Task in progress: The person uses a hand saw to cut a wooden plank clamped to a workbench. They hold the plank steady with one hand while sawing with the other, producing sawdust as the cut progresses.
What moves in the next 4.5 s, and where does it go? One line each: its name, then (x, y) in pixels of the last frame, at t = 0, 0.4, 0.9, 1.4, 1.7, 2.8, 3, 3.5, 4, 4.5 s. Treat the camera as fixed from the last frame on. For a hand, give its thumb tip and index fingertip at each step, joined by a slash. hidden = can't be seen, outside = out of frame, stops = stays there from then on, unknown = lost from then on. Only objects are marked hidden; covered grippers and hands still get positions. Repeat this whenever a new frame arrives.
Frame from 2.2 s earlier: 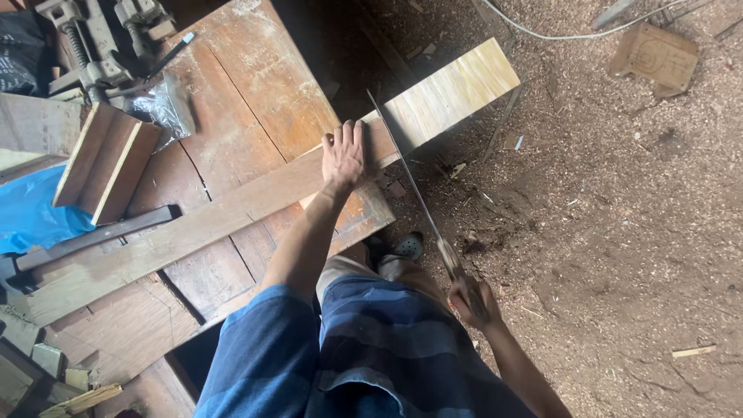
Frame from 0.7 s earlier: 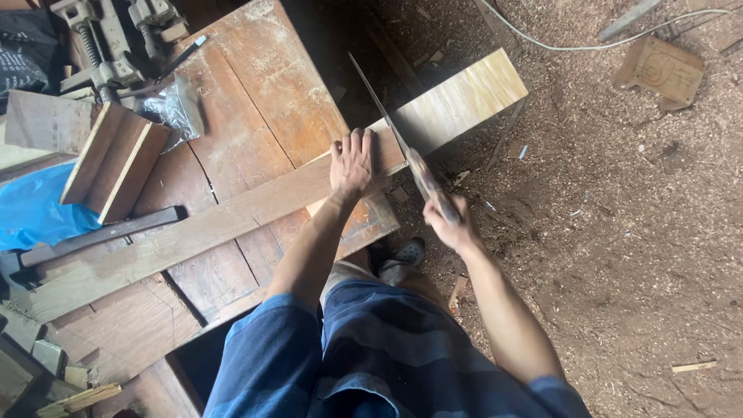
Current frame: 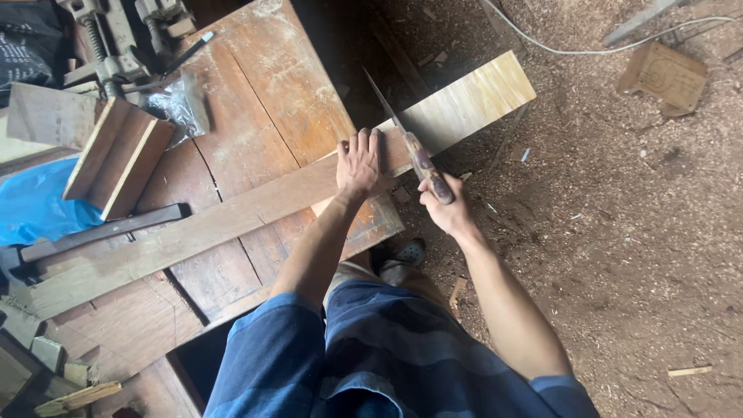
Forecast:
hand saw with wooden handle: (406, 136) (447, 198) (451, 198) (408, 142) (428, 167) (441, 206) (416, 160) (460, 210) (434, 174) (408, 145)
left hand: (391, 181)/(370, 128) (388, 179)/(370, 128) (390, 174)/(371, 128) (378, 167)/(370, 126) (376, 164)/(371, 131) (372, 157)/(370, 130) (379, 167)/(369, 132) (372, 160)/(370, 133) (374, 166)/(368, 132) (383, 176)/(370, 135)
right hand: (422, 196)/(421, 192) (482, 262)/(474, 259) (481, 266)/(476, 259) (428, 196)/(428, 200) (450, 219)/(451, 228) (471, 281)/(468, 276) (437, 217)/(437, 223) (502, 278)/(490, 271) (452, 218)/(452, 216) (416, 181)/(416, 180)

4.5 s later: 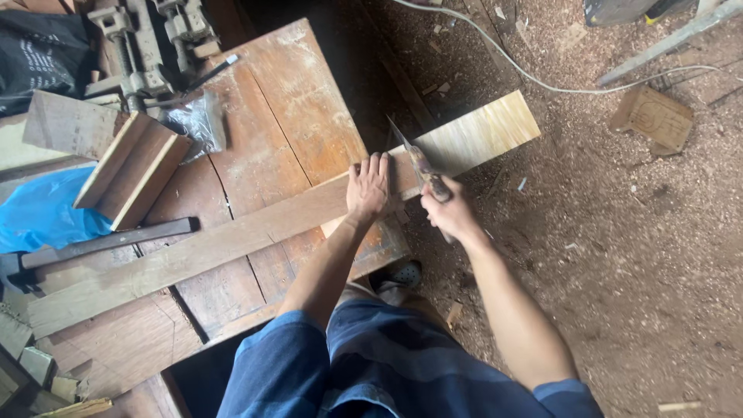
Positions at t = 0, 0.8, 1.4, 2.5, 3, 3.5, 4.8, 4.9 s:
hand saw with wooden handle: (419, 161) (446, 195) (429, 176) (453, 162) (427, 145) (432, 204) (421, 178) (430, 210)
left hand: (392, 190)/(381, 150) (392, 184)/(386, 152) (405, 207)/(383, 153) (394, 181)/(385, 142) (400, 180)/(386, 143) (380, 168)/(378, 138) stops
right hand: (426, 197)/(426, 196) (458, 228)/(455, 215) (443, 221)/(438, 208) (475, 190)/(467, 186) (433, 175)/(432, 174) (451, 283)/(450, 284) (443, 260)/(441, 257) (450, 279)/(449, 273)

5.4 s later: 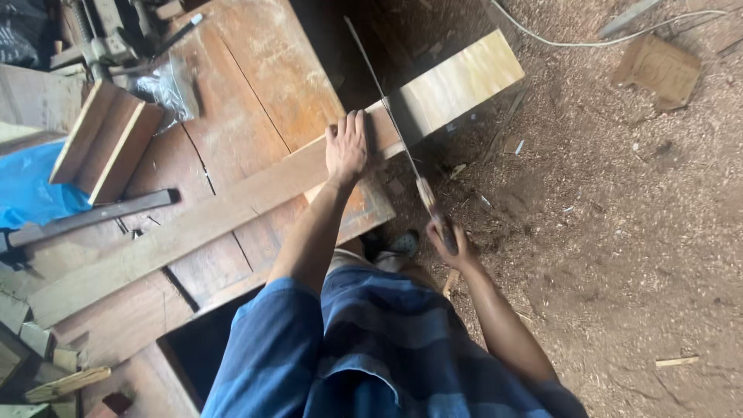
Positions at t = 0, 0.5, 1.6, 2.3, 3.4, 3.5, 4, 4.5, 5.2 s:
hand saw with wooden handle: (405, 149) (394, 143) (387, 129) (393, 136) (428, 164) (402, 129) (431, 165) (448, 167) (454, 171)
left hand: (365, 148)/(356, 113) (363, 142)/(356, 111) (380, 165)/(348, 111) (380, 165)/(349, 117) (384, 170)/(356, 120) (383, 172)/(356, 120) (388, 168)/(359, 119) (370, 147)/(364, 118) (377, 153)/(363, 118)
right hand: (430, 235)/(429, 235) (429, 221)/(427, 219) (422, 211)/(421, 209) (427, 205)/(425, 202) (449, 200)/(449, 205) (419, 166)/(421, 172) (457, 199)/(456, 207) (472, 225)/(466, 216) (493, 226)/(480, 212)

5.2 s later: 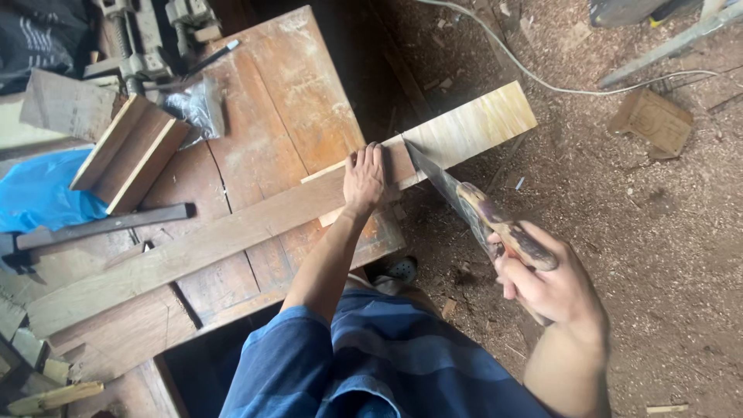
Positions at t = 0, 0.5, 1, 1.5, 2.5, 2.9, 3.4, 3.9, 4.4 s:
hand saw with wooden handle: (467, 202) (416, 154) (410, 156) (444, 178) (407, 150) (428, 160) (444, 189) (418, 159) (413, 154)
right hand: (504, 257)/(491, 243) (423, 179)/(428, 170) (413, 171)/(413, 175) (458, 203)/(454, 209) (414, 167)/(412, 170) (440, 184)/(437, 193) (464, 234)/(459, 222) (432, 186)/(429, 187) (418, 175)/(419, 180)

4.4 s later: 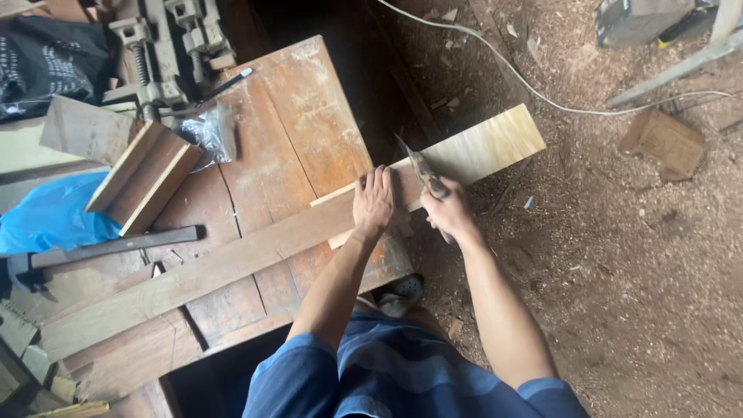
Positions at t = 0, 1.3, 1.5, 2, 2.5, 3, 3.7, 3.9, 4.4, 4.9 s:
hand saw with wooden handle: (421, 168) (426, 177) (420, 167) (427, 175) (443, 230) (432, 203) (428, 192) (438, 222) (417, 154) (421, 179)
left hand: (396, 193)/(386, 161) (388, 187)/(383, 162) (388, 187)/(384, 160) (396, 190)/(382, 158) (387, 178)/(382, 154) (394, 184)/(383, 153) (409, 202)/(382, 153) (407, 196)/(384, 152) (406, 194)/(380, 149) (398, 198)/(379, 152)
right hand: (426, 189)/(427, 194) (444, 212)/(445, 220) (429, 206)/(431, 213) (447, 229)/(445, 231) (458, 297)/(456, 299) (454, 279)/(452, 280) (449, 266)/(448, 263) (456, 291)/(452, 291) (440, 243)/(437, 244) (444, 257)/(439, 260)

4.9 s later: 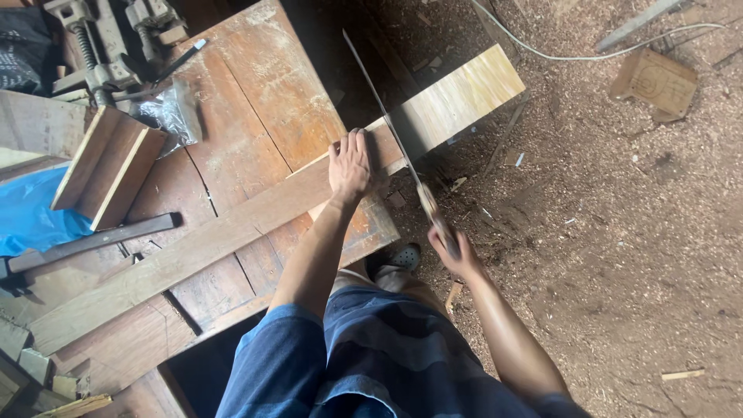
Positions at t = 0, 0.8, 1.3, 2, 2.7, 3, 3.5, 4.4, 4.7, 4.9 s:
hand saw with wooden handle: (405, 156) (388, 127) (398, 153) (394, 138) (404, 159) (437, 189) (402, 142) (448, 173) (410, 140) (411, 144)
left hand: (382, 176)/(358, 131) (384, 175)/(356, 129) (387, 178)/(355, 129) (387, 180)/(356, 130) (390, 180)/(358, 132) (381, 165)/(359, 129) (366, 155)/(359, 129) (381, 170)/(361, 131) (392, 179)/(365, 136) (385, 169)/(366, 133)
right hand: (435, 232)/(430, 236) (422, 204)/(420, 208) (431, 228)/(428, 230) (425, 218)/(422, 220) (432, 231)/(432, 228) (467, 252)/(468, 240) (423, 188)/(427, 183) (469, 213)/(466, 203) (424, 166)/(422, 169) (427, 166)/(420, 158)

